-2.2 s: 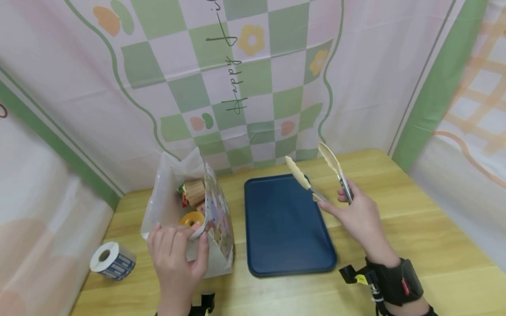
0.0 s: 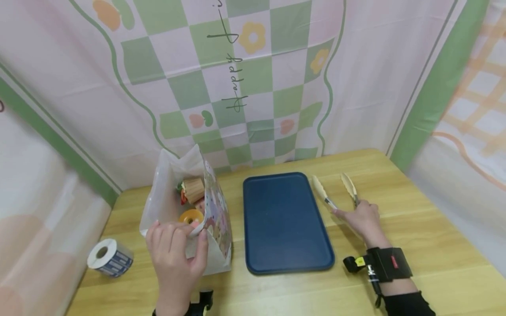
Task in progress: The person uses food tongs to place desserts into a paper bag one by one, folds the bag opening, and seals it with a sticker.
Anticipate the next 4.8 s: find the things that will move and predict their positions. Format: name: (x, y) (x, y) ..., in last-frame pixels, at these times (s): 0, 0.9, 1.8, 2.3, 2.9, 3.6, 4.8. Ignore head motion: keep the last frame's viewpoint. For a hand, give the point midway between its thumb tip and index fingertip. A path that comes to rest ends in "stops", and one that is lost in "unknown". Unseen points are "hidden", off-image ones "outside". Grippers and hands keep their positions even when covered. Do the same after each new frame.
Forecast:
metal tongs with cream tips: (344, 201) (376, 205) stops
animal-print paper bag: (192, 210) (192, 212) (191, 214) (191, 215) (195, 218) (207, 218) (235, 213)
dark blue tray: (286, 223) (286, 223) (286, 223) (286, 223) (286, 223) (301, 225) (327, 223)
left hand: (209, 230) (193, 226) (219, 237) (209, 236) (180, 236) (177, 229) (209, 210)
right hand: (356, 207) (304, 173) (216, 158) (220, 161) (241, 175) (262, 197) (296, 201)

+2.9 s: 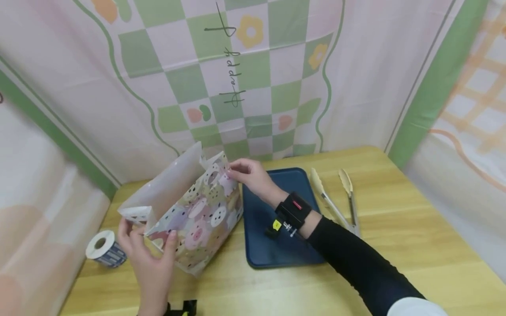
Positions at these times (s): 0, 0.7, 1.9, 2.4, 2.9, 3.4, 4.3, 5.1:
animal-print paper bag: (190, 211) (202, 210) (230, 206) (228, 205) (231, 207) stops
dark blue tray: (283, 219) (296, 220) (322, 217) stops
left hand: (175, 229) (173, 221) (204, 203) (198, 196) unknown
right hand: (237, 170) (258, 192) (291, 195) (282, 169) (274, 176) stops

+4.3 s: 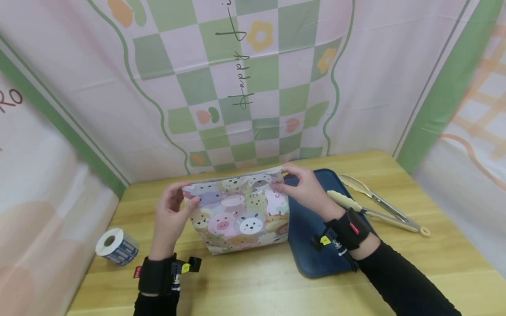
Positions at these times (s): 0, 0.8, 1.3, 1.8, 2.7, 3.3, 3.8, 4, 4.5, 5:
roll of blue stickers: (117, 247) (117, 247) (117, 247) (117, 247) (117, 247) (117, 247) (118, 246) (120, 246) (120, 247) (147, 244)
left hand: (205, 190) (200, 189) (212, 198) (215, 196) (223, 216) (206, 219) (133, 240) (126, 241) (128, 245) (153, 237)
right hand: (283, 181) (284, 180) (285, 182) (284, 182) (278, 205) (285, 207) (292, 222) (274, 246) (263, 260) (251, 251)

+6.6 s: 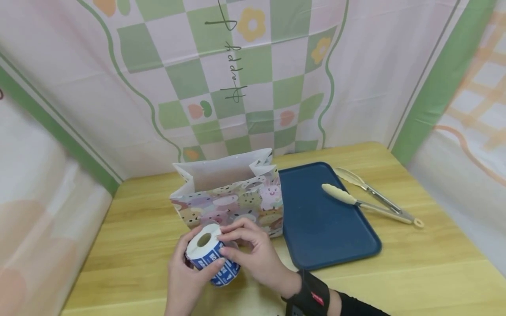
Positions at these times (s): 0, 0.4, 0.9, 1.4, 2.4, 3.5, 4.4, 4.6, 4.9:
roll of blue stickers: (213, 255) (214, 255) (214, 256) (212, 257) (209, 255) (198, 253) (134, 254) (125, 252) (120, 251)
blue sticker: hidden hidden hidden (227, 260) hidden (222, 261) (292, 214) (307, 191) (308, 165)
left hand: (224, 242) (224, 241) (221, 240) (219, 237) (214, 235) (205, 233) (134, 245) (126, 246) (122, 246)

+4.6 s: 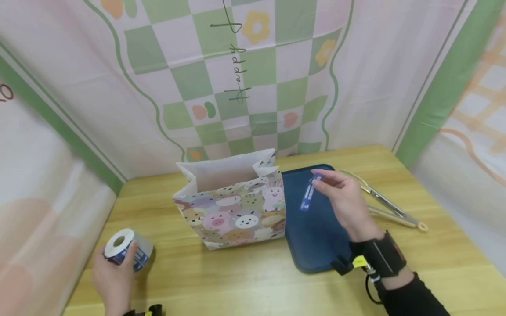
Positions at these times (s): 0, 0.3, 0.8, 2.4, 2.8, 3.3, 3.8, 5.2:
animal-print paper bag: (232, 201) (232, 201) (232, 201) (237, 207) stops
blue sticker: (309, 193) (311, 167) (288, 130) hidden hidden (262, 179) (263, 179) (243, 217)
left hand: (129, 244) (126, 244) (159, 198) (204, 195) (207, 194) (210, 211) (224, 216) (227, 217)
right hand: (323, 175) (329, 155) (307, 141) (275, 177) (278, 180) (283, 190) (281, 195) (248, 209)

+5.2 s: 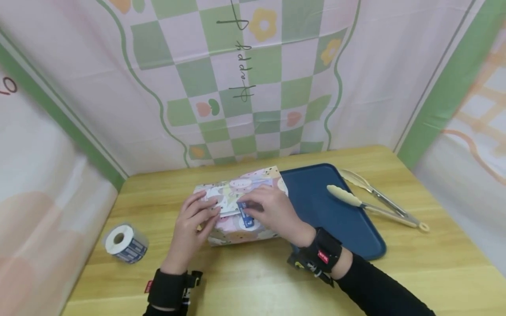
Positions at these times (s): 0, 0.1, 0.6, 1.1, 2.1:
right hand: (251, 207) (251, 207) (250, 205) (248, 201) (247, 195)

